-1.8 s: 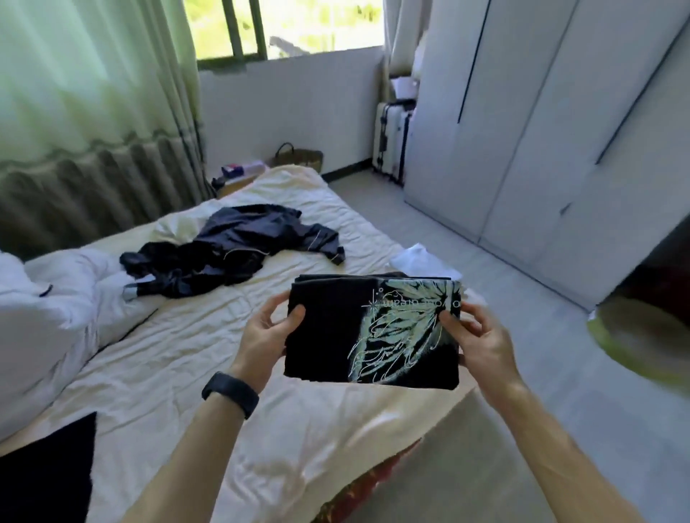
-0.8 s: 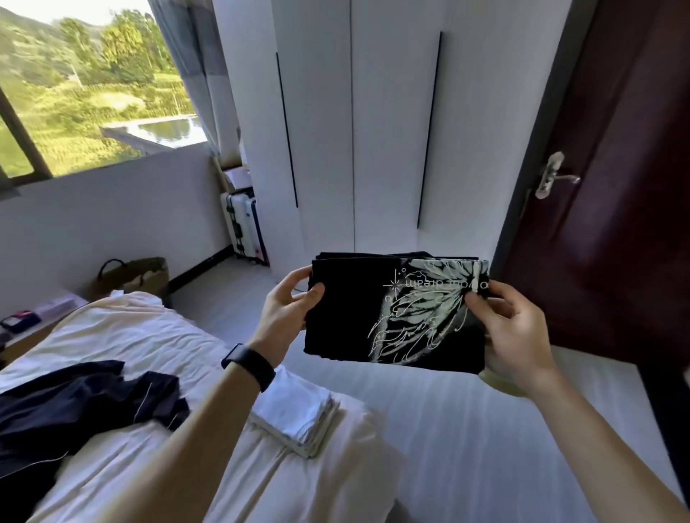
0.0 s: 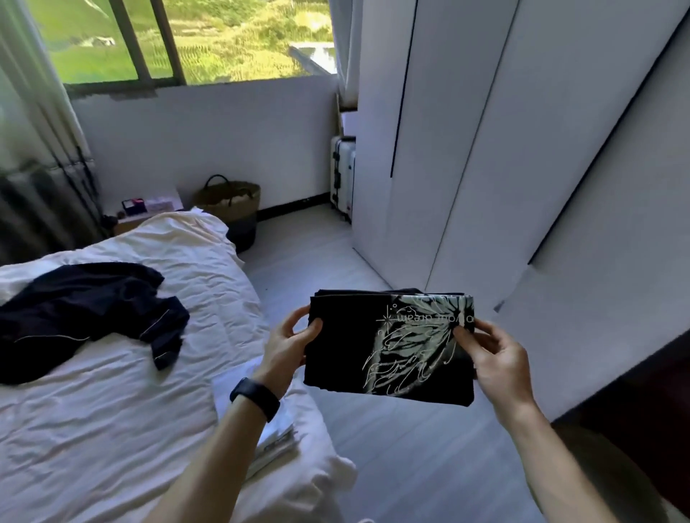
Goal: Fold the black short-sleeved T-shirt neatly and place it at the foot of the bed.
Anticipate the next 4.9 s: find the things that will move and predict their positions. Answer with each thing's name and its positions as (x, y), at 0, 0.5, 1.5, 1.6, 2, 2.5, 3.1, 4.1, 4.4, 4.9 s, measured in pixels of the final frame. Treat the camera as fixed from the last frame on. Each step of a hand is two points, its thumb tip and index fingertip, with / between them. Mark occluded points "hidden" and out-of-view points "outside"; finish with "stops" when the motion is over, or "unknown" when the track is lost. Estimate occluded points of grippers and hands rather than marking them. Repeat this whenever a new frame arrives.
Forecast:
black T-shirt with butterfly print: (390, 345) (354, 304) (253, 387) (250, 392) (249, 400) (246, 400) (244, 401) (244, 407) (251, 402) (251, 402)
left hand: (323, 319)/(325, 308) (303, 306)/(301, 302) (248, 438)/(250, 431) (246, 442)/(247, 436) (248, 445)/(250, 450) (237, 445)/(240, 455) (249, 393)/(226, 407) (250, 399)/(226, 414) (248, 423)/(229, 435) (262, 401)/(234, 412)
right hand: (455, 328)/(460, 319) (387, 276)/(387, 270) (230, 351)/(226, 350) (227, 357)/(223, 357) (220, 371)/(221, 371) (221, 372)/(223, 372) (239, 385)/(219, 391) (236, 392)/(216, 398) (235, 352)/(224, 365) (287, 292)/(272, 297)

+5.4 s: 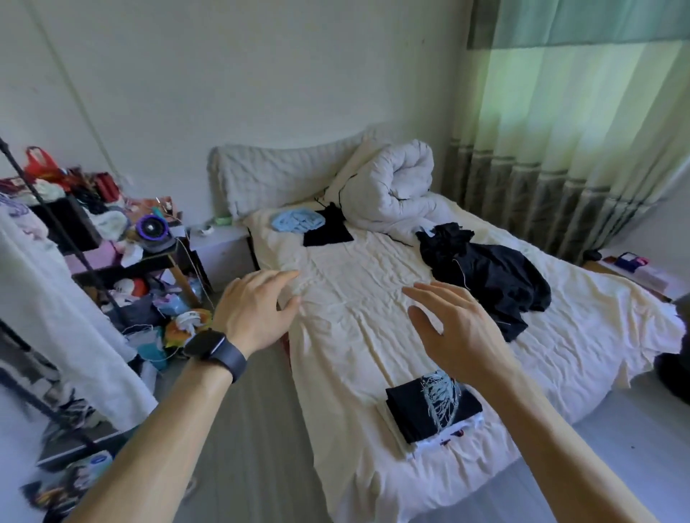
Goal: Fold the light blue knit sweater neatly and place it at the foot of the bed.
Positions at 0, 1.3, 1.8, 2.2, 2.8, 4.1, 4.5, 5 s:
light blue knit sweater: (298, 221) (298, 221) (298, 221) (298, 221) (298, 221) (286, 177) (301, 171) (314, 190)
left hand: (298, 295)/(297, 273) (169, 162)/(174, 157) (209, 180)/(212, 180) (234, 197)/(238, 198) (254, 210)/(258, 213) (290, 167)/(291, 165) (301, 146)/(302, 144) (314, 159)/(314, 162)
right hand: (414, 310)/(406, 291) (237, 155)/(238, 151) (257, 174)/(257, 171) (265, 191)/(268, 190) (277, 209)/(279, 212) (294, 181)/(300, 185) (304, 174)/(302, 172) (332, 139)/(331, 138)

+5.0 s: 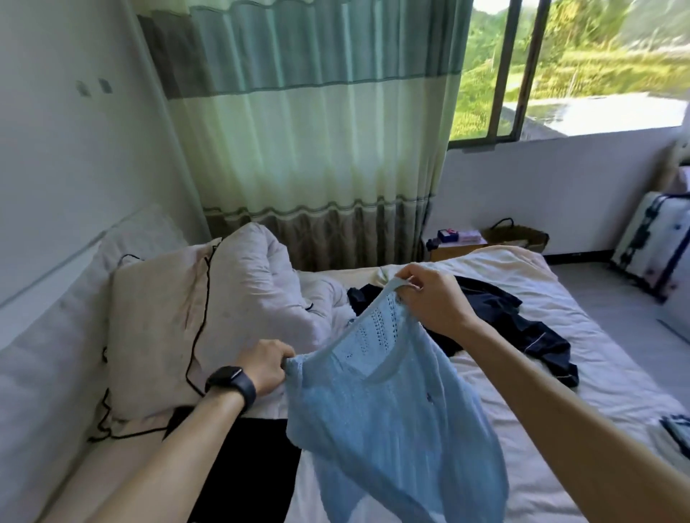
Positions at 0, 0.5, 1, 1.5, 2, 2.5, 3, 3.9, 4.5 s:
light blue knit sweater: (401, 426) (405, 403) (391, 392) (376, 371) (359, 402) (343, 438) (393, 513) outside (401, 517)
left hand: (281, 365)/(291, 373) (398, 361)/(374, 352) (408, 309)/(391, 308) (331, 324)/(331, 334) (332, 323)/(317, 325) (282, 345)/(260, 354) (276, 391)/(271, 390) outside (313, 407)/(308, 416)
right hand: (404, 287)/(395, 288) (418, 282)/(409, 278) (413, 276)/(404, 273) (441, 266)/(427, 262) (479, 325)/(474, 331) (462, 368)/(476, 380) (558, 404)/(558, 406) outside (484, 404)/(494, 407)

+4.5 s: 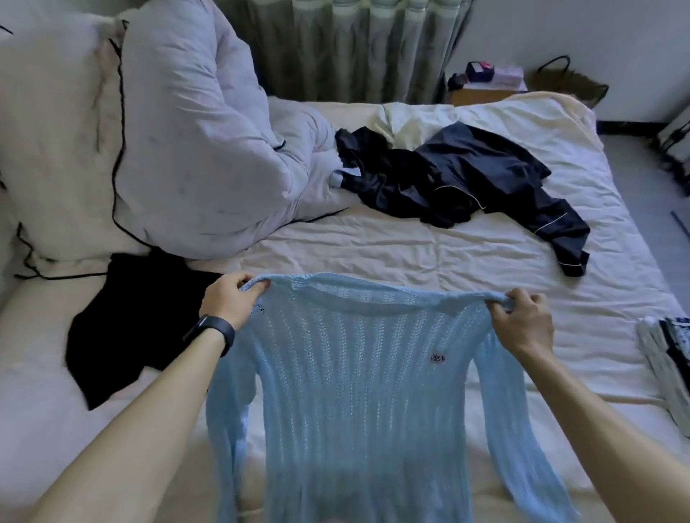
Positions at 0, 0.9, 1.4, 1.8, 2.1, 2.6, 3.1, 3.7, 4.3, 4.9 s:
light blue knit sweater: (364, 404) (368, 373) (369, 376) (369, 376) (368, 378) (372, 401) (371, 397) (372, 386) (448, 368) (467, 356)
left hand: (268, 281)/(261, 291) (324, 278)/(321, 277) (353, 312)/(347, 292) (323, 464)/(312, 435) (288, 474)/(271, 483) outside/(252, 522) (361, 473)/(353, 437) (386, 452)/(385, 423) (464, 378)/(463, 348) (496, 335)/(493, 324)
right hand: (492, 300)/(502, 303) (415, 290)/(419, 284) (402, 311)/(413, 299) (426, 477)/(444, 454) (443, 489)/(451, 495) outside (391, 475)/(403, 447) (500, 446)/(528, 448) (652, 350)/(660, 346) (630, 380)/(640, 406)

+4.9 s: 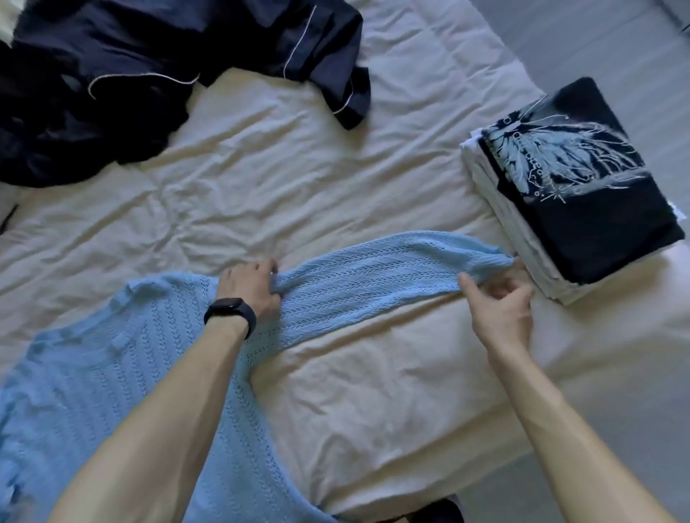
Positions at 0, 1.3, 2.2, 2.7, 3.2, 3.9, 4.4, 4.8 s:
light blue knit sweater: (151, 426) (202, 347) (117, 510) (141, 484) (133, 479) (152, 446) (155, 444) (143, 451)
left hand: (279, 291)/(275, 273) (478, 219)/(469, 210) (237, 391)/(199, 383) outside (103, 462)/(99, 431) (202, 283)/(200, 276) (206, 301)/(202, 301) (166, 377)/(153, 352)
right hand: (455, 270)/(489, 285) (473, 239)/(478, 246) (286, 374)/(273, 416) outside/(230, 487) (210, 402)/(212, 413) (233, 371)/(242, 379) (236, 369)/(243, 372) (209, 389)/(219, 387)

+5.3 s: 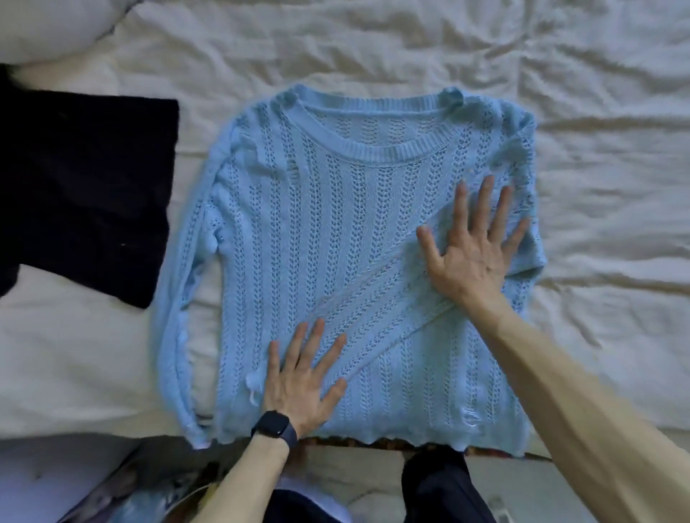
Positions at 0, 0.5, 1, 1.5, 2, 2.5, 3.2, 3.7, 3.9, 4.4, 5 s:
light blue knit sweater: (372, 275) (360, 295) (287, 330) (322, 291) (201, 292) (161, 287) (61, 294) (273, 354) (353, 328) (376, 298) (375, 293)
left hand: (340, 374)/(337, 333) (180, 383)/(151, 349) outside outside outside outside outside (112, 310)/(124, 306) (246, 329)/(243, 286) (250, 311)/(240, 271) (235, 250)/(242, 233)
right hand: (421, 230)/(462, 186) (261, 406)/(269, 359) (197, 322)/(226, 291) (131, 248)/(148, 239) (54, 209)/(56, 204) (21, 252)/(54, 234) outside/(44, 209) (150, 427)/(205, 376) (477, 430)/(466, 430) (510, 414)/(502, 420) (283, 207)/(312, 189)

